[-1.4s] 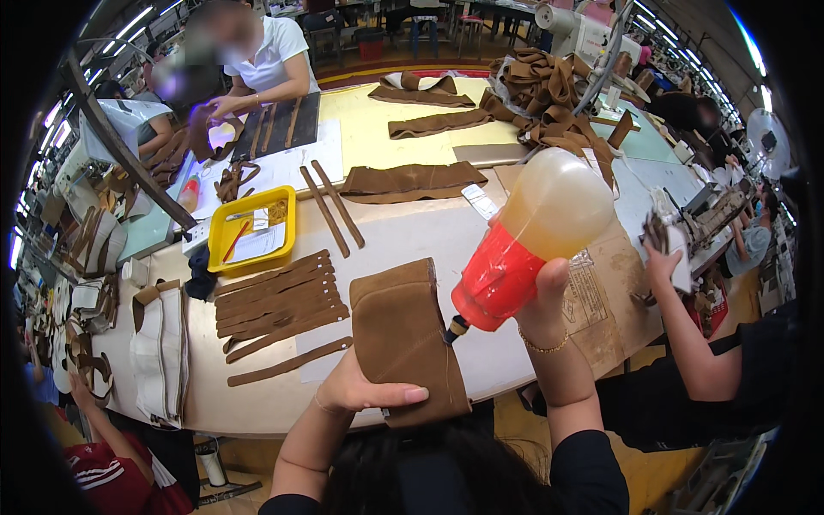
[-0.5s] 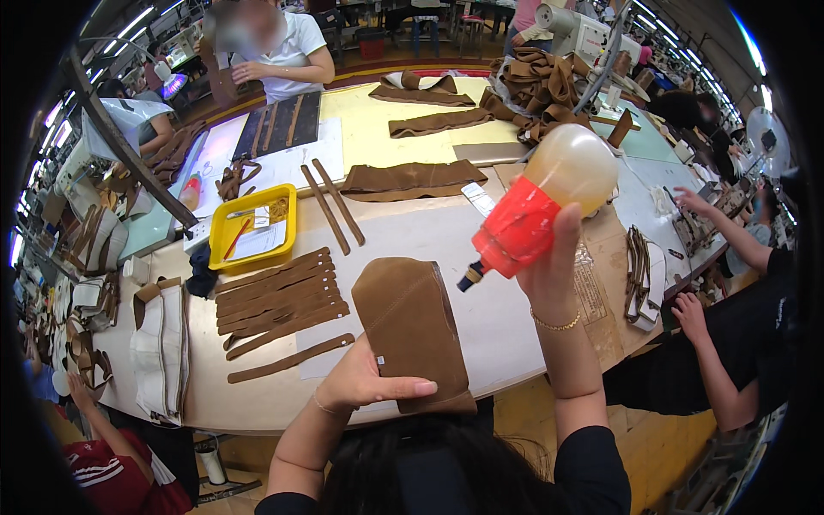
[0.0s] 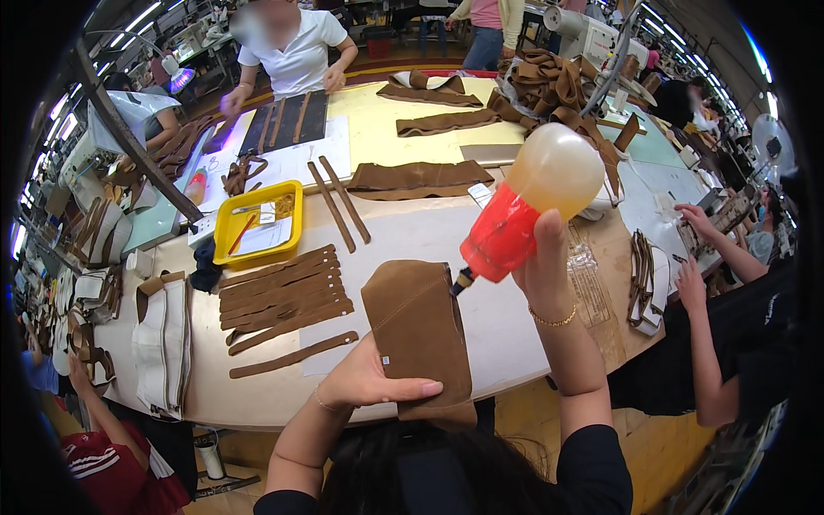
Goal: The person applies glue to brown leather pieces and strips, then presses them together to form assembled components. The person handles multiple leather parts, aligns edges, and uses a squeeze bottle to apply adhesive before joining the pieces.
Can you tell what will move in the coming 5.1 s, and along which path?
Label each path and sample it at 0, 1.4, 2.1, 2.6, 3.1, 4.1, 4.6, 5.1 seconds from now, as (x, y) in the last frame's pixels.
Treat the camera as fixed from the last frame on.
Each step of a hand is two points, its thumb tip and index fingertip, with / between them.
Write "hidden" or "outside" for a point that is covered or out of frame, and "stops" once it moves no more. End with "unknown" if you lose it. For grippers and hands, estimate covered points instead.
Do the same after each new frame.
glue squeeze bottle with red top: (532, 206) (555, 226) (547, 221) (551, 205) (527, 182) (531, 183) (537, 238) (542, 274)
left hand: (438, 389)/(442, 325) (444, 352)/(439, 320) (447, 360)/(442, 315) (437, 384)/(431, 325) (437, 386)/(436, 325) (433, 381)/(434, 318) (436, 386)/(435, 319) (433, 388)/(433, 321)
right hand: (550, 218)/(514, 173) (600, 214)/(535, 208) (600, 212)/(522, 204) (596, 211)/(528, 173) (541, 190)/(503, 162) (543, 196)/(510, 154) (553, 262)/(509, 201) (569, 315)/(498, 239)

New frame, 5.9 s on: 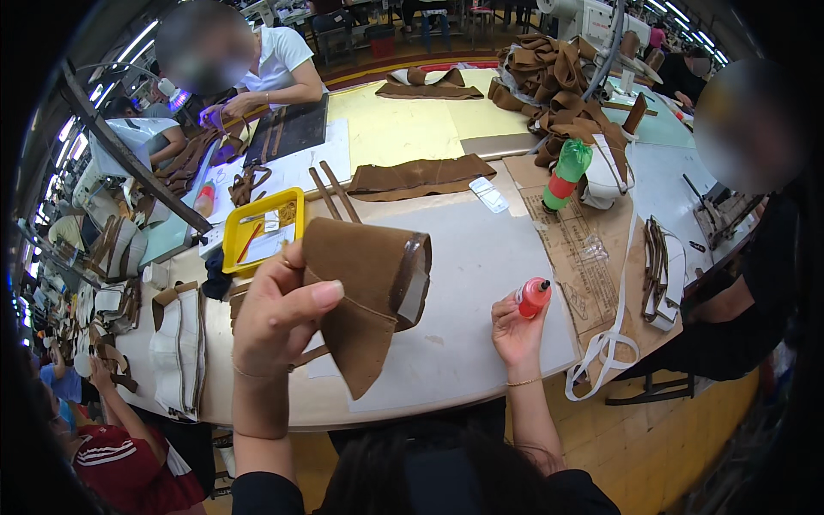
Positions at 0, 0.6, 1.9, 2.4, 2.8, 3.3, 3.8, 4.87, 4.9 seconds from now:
wide brown leather panel: (366, 294) (334, 332) (398, 145) (421, 152) (416, 165) stops
left hand: (325, 292)/(340, 236) (261, 351)/(275, 308) (317, 153)/(310, 150) (358, 155)/(355, 152) (363, 165)/(359, 162) (351, 162)/(347, 153) (259, 241)/(259, 233) (341, 328)/(342, 326) (342, 328)/(343, 326)
right hand: (548, 296)/(518, 294) (442, 287)/(444, 278) (511, 123)/(505, 107) (505, 142)/(501, 132) (499, 159)/(493, 151) (505, 156)/(497, 147) (558, 202)/(553, 192) (550, 342)/(515, 347) (549, 338)/(512, 345)

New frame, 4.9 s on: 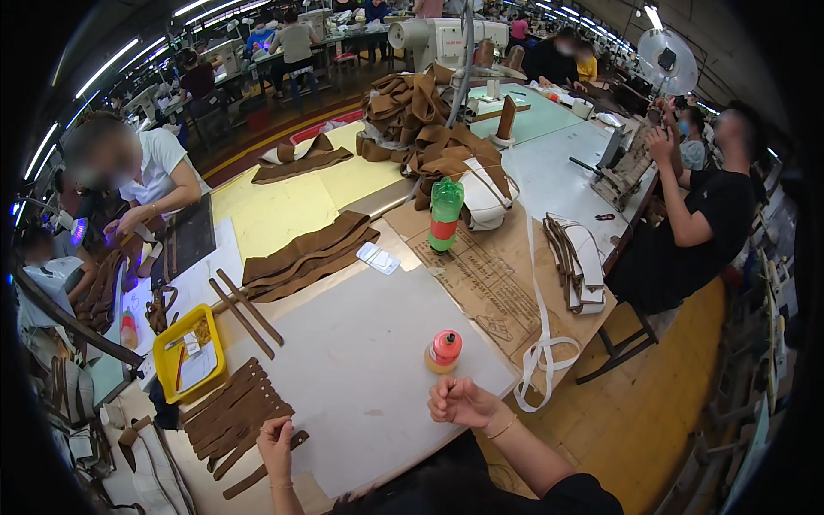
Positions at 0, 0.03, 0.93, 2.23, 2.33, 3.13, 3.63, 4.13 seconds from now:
left hand: (288, 424)/(288, 421) (289, 424)/(290, 421) (241, 445)/(243, 443) (274, 397)/(255, 380) (276, 397)/(257, 380) (288, 415)/(270, 398) (296, 420)/(275, 403) (283, 409)/(276, 401)
right hand: (477, 381)/(445, 395) (475, 376)/(443, 394) (479, 342)/(435, 347) (486, 359)/(425, 376) (482, 361)/(422, 376) (466, 361)/(411, 377) (456, 362)/(407, 378) (451, 364)/(406, 379)

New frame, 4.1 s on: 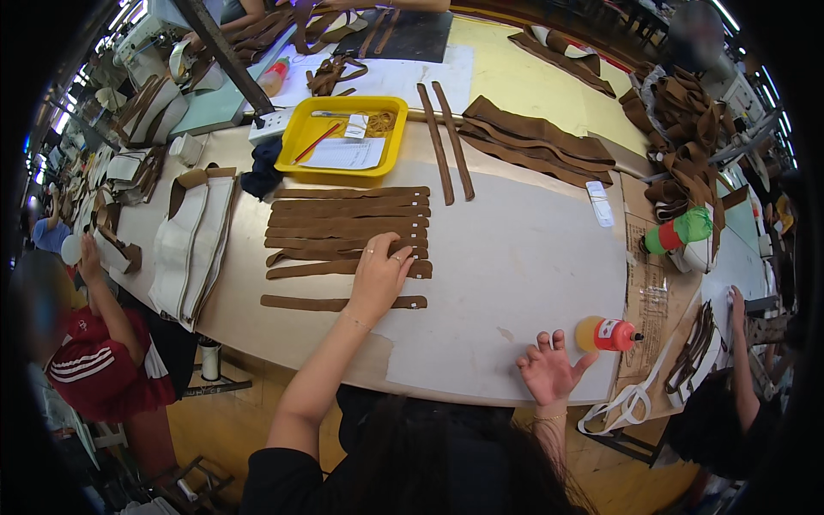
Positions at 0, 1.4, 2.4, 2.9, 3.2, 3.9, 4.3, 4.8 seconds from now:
glue squeeze bottle with red top: (605, 335) (605, 335) (605, 335) (605, 335) (605, 335) (605, 335) (603, 331) (595, 245)
narrow brown leather strip: (340, 255) (513, 446) (473, 319) (490, 332) (498, 316) (512, 310) stops
narrow brown leather strip: (340, 250) (464, 414) (473, 323) (493, 335) (496, 316) (476, 327) stops
left hand: (413, 263)/(411, 250) (435, 433)/(282, 432) (445, 237)/(444, 232) (464, 284)/(468, 278) (500, 271)/(502, 262) (495, 273)/(500, 258) (492, 282)/(501, 261) (497, 275)/(500, 244)
right hand: (598, 354)/(559, 334) (449, 373)/(487, 284) (484, 377)/(479, 376) (494, 354)/(519, 320) (471, 363)/(466, 339) (608, 376)/(569, 358) (614, 339)/(593, 317) (581, 251)/(587, 234)

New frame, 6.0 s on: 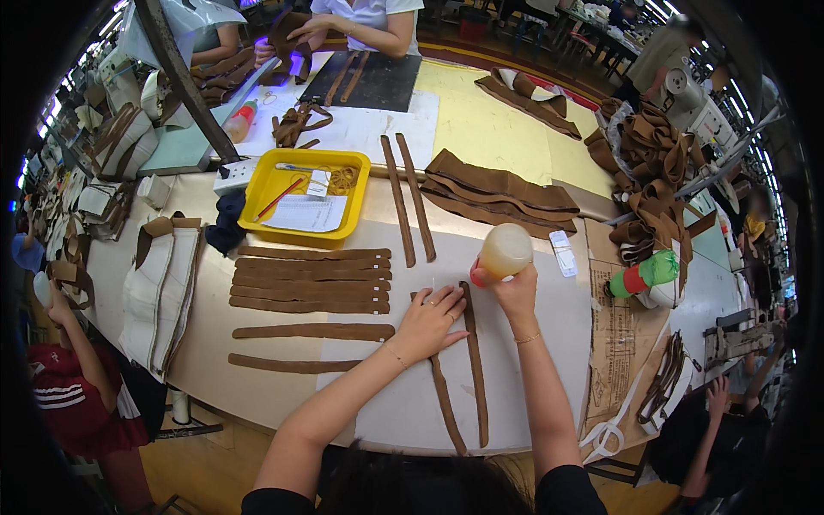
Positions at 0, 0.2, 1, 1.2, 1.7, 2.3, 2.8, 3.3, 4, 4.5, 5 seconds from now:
glue squeeze bottle with red top: (501, 255) (509, 258) (499, 259) (501, 267) (507, 261) (503, 282) (500, 301) (502, 327) (512, 322) (503, 345) (500, 368)
right hand: (475, 269)/(494, 250) (487, 263)/(497, 254) (477, 268)/(490, 257) (479, 275)/(492, 264) (488, 265)/(497, 259) (482, 289)/(495, 277) (479, 311)/(492, 295) (483, 336)/(494, 319) (496, 327)/(502, 315) (484, 355)/(494, 337) (480, 381)/(492, 358)

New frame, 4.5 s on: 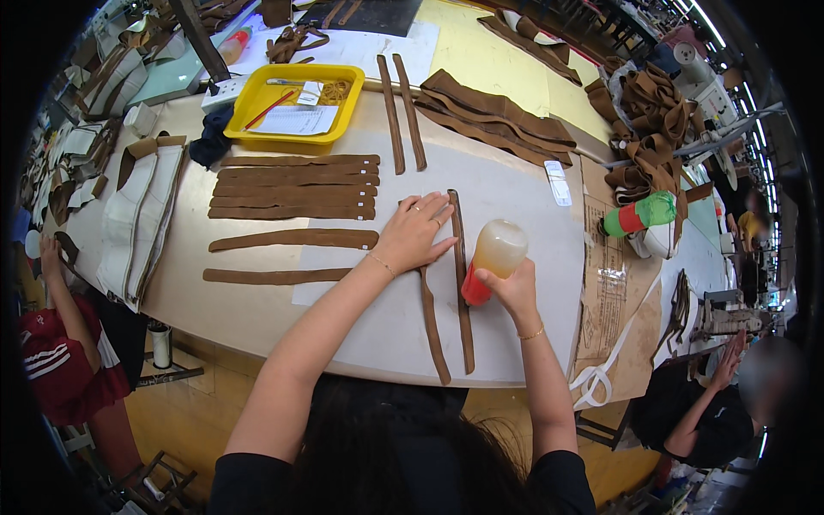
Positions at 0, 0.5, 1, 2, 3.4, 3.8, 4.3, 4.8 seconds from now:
glue squeeze bottle with red top: (494, 260) (491, 285) (489, 313) (522, 357) (553, 331) stops
narrow brown leather strip: (461, 282) (461, 282) (461, 282) (461, 282) (455, 282) (455, 281) (458, 276) (457, 225)
left hand: (453, 240)/(450, 208) (452, 238)/(450, 206) (452, 238)/(450, 205) (451, 236)/(448, 204) (443, 200)/(439, 184) (443, 199)/(440, 188) (454, 194)/(455, 168) (456, 146)/(453, 123)
right hand: (474, 270)/(484, 255) (469, 300)/(481, 277) (468, 326)/(477, 305) (532, 368)/(520, 340) (580, 331)/(545, 319) (580, 331)/(544, 318) stops

